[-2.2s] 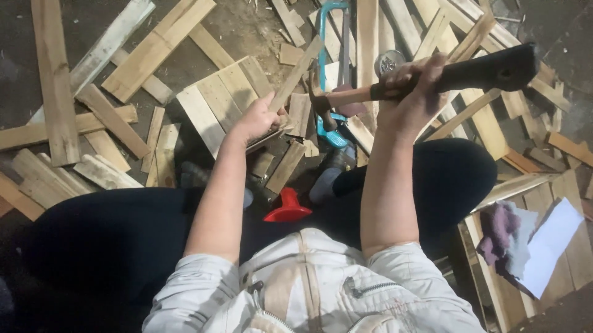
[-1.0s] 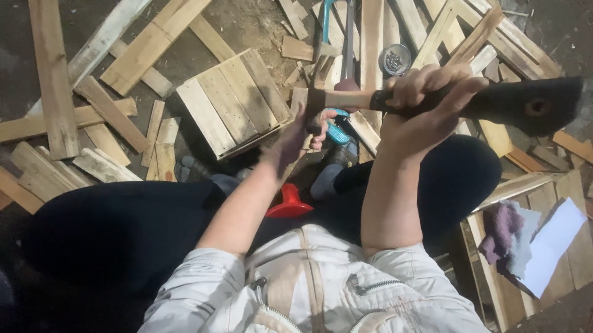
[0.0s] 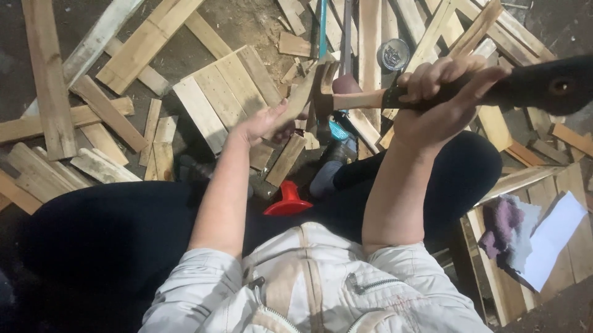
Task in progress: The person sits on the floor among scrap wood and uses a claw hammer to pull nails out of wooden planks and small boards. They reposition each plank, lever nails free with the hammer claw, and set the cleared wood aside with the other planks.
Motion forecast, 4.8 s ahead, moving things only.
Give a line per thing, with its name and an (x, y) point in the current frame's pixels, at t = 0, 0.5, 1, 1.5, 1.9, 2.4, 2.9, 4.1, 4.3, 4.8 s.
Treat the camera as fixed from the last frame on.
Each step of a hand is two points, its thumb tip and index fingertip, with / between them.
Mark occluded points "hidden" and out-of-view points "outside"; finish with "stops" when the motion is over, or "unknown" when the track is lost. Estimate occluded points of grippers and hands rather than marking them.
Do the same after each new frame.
claw hammer with black grip: (426, 94) (425, 92) (428, 94) (421, 97) (423, 101) (441, 117) (445, 108) (347, 115) (353, 114) (323, 120)
short pale wooden slat: (300, 97) (292, 101) (296, 92) (311, 82) (317, 80) (322, 80) (302, 88) (231, 47) (228, 46) (214, 46)
left hand: (287, 101)/(301, 113) (284, 102)/(294, 115) (282, 99)/(299, 117) (296, 99)/(316, 113) (303, 100)/(328, 112) (310, 103)/(327, 119) (270, 100)/(286, 80) (234, 55)/(260, 44) (219, 50)/(256, 54) (210, 50)/(240, 57)
right hand: (496, 86)/(450, 84) (494, 80)/(451, 82) (509, 82)/(458, 82) (485, 95)/(446, 88) (483, 102)/(445, 93) (507, 137)/(466, 112) (526, 120)/(472, 102) (404, 109)/(363, 107) (416, 110)/(372, 106) (344, 117)/(319, 120)

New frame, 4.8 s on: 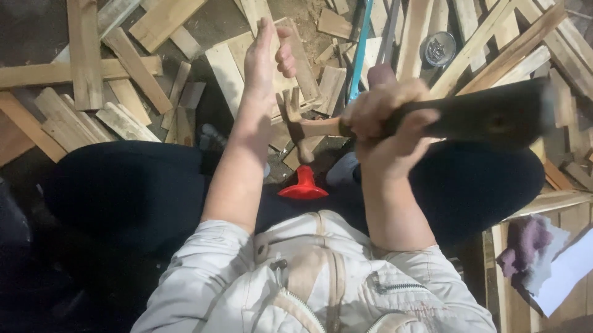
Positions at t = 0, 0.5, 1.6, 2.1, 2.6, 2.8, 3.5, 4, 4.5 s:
claw hammer with black grip: (394, 120) (311, 116) (308, 166) (391, 144) (407, 150) (394, 162) (403, 164) (352, 184) (341, 172)
short pale wooden slat: (259, 20) hidden hidden (258, 65) (258, 65) (258, 65) (258, 65) (248, 65) (200, 80)
left hand: (261, 23)/(289, 36) (247, 61)/(251, 26) unknown
right hand: (424, 121)/(384, 119) (295, 122)/(297, 123) (308, 201)/(317, 196) (392, 164)/(391, 170) (387, 160)/(390, 172) (378, 171)/(380, 184) (386, 174)/(395, 185) (334, 195)/(347, 202) (340, 169)/(343, 176)

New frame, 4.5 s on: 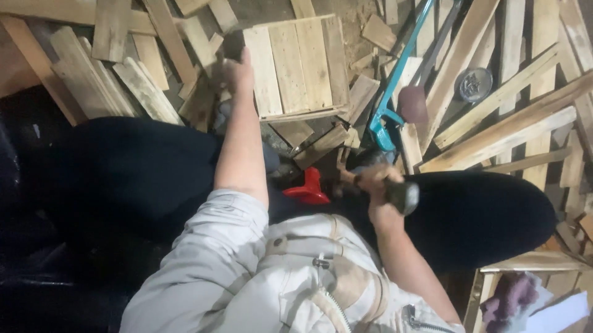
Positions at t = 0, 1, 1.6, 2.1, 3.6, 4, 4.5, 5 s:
claw hammer with black grip: (372, 183) (386, 168) (392, 158) (390, 159) (389, 166) stops
short pale wooden slat: (232, 51) (216, 49) stops
small slatted wooden crate: (295, 67) (326, 57) (322, 53) (347, 52) (317, 29) (301, 27) (323, 5) (322, 22)
left hand: (245, 50)/(240, 66) (303, 50)/(279, 27) (291, 49)/(274, 22) (341, 51)/(315, 19) (311, 20)/(310, 21) (292, 19)/(283, 20) (257, 12)/(272, 12) (252, 39)/(262, 35)
right hand: (373, 180)/(372, 188) (389, 158)/(385, 165) (391, 153)/(387, 158) (389, 149)/(386, 158) (384, 155)/(384, 161) (382, 156)/(383, 161) (380, 154)/(382, 161) (379, 150)/(378, 163)

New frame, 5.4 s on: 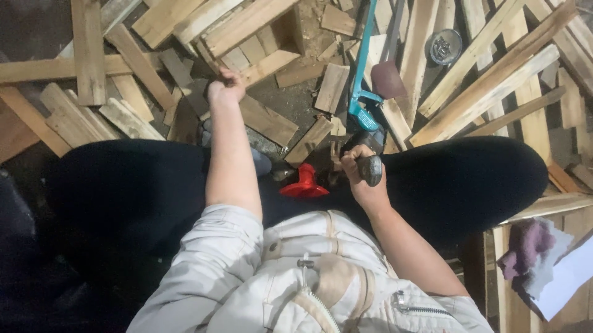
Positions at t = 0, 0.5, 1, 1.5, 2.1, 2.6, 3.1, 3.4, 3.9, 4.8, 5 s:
claw hammer with black grip: (356, 164) (339, 160) (306, 167) (294, 193) (297, 204) (302, 202) stops
short pale wooden slat: (184, 82) (184, 82) (184, 82) (184, 82) (169, 82) (144, 46) (158, 30) (238, 48) (227, 43) (112, 58) (90, 87)
small slatted wooden crate: (243, 35) (251, 47) (250, 55) stops
left hand: (223, 77)/(222, 71) (225, 86)/(232, 81) (228, 107)/(234, 111) (245, 108)/(247, 114) (201, 111)/(174, 107) (180, 69)/(176, 58) (196, 38)/(193, 14) (237, 54)/(226, 28) (239, 59)/(223, 38) (173, 49)/(161, 41) (161, 88)/(157, 88)
right hand: (343, 153)/(345, 165) (326, 156)/(326, 157) (299, 184)/(303, 167) (306, 201)/(292, 205) (288, 208)/(293, 191) (299, 211)/(297, 192) (300, 205)/(296, 190) stops

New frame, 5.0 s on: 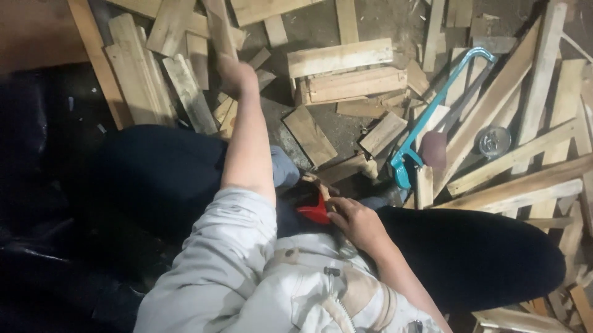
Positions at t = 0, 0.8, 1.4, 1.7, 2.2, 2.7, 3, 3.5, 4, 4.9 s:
short pale wooden slat: (221, 35) (277, 51) stops
brown wooden plank: (231, 31) outside (350, 50) (370, 28) (348, 46) (344, 49) (352, 48) (356, 55) (358, 56) (361, 55)
left hand: (238, 60)/(234, 59) (261, 28)/(250, 11) (316, 63)/(322, 30) (316, 40)/(321, 28) (299, 40)/(307, 33) (291, 43)/(289, 36) (321, 71)/(320, 37) (320, 78)/(320, 46) (339, 73)/(339, 44) (348, 71)/(348, 41)

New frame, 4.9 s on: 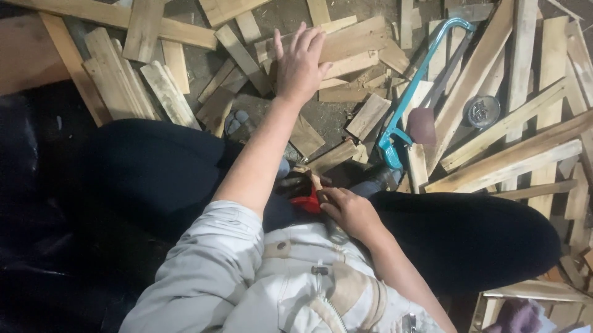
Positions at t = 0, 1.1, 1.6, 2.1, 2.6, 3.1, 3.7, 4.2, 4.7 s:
short pale wooden slat: (244, 60) (244, 60) (244, 60) (244, 60) (244, 60) (244, 60) (234, 47) (233, 26) outside
brown wooden plank: (334, 44) (354, 43) (355, 45) (272, 59) (179, 75) stops
left hand: (330, 61)/(326, 30) (335, 58)/(327, 29) (332, 63)/(326, 29) (221, 21)/(195, 12) (198, 70)/(180, 65) (263, 83)/(260, 92) (248, 73)/(246, 74) (248, 52)/(246, 43) outside

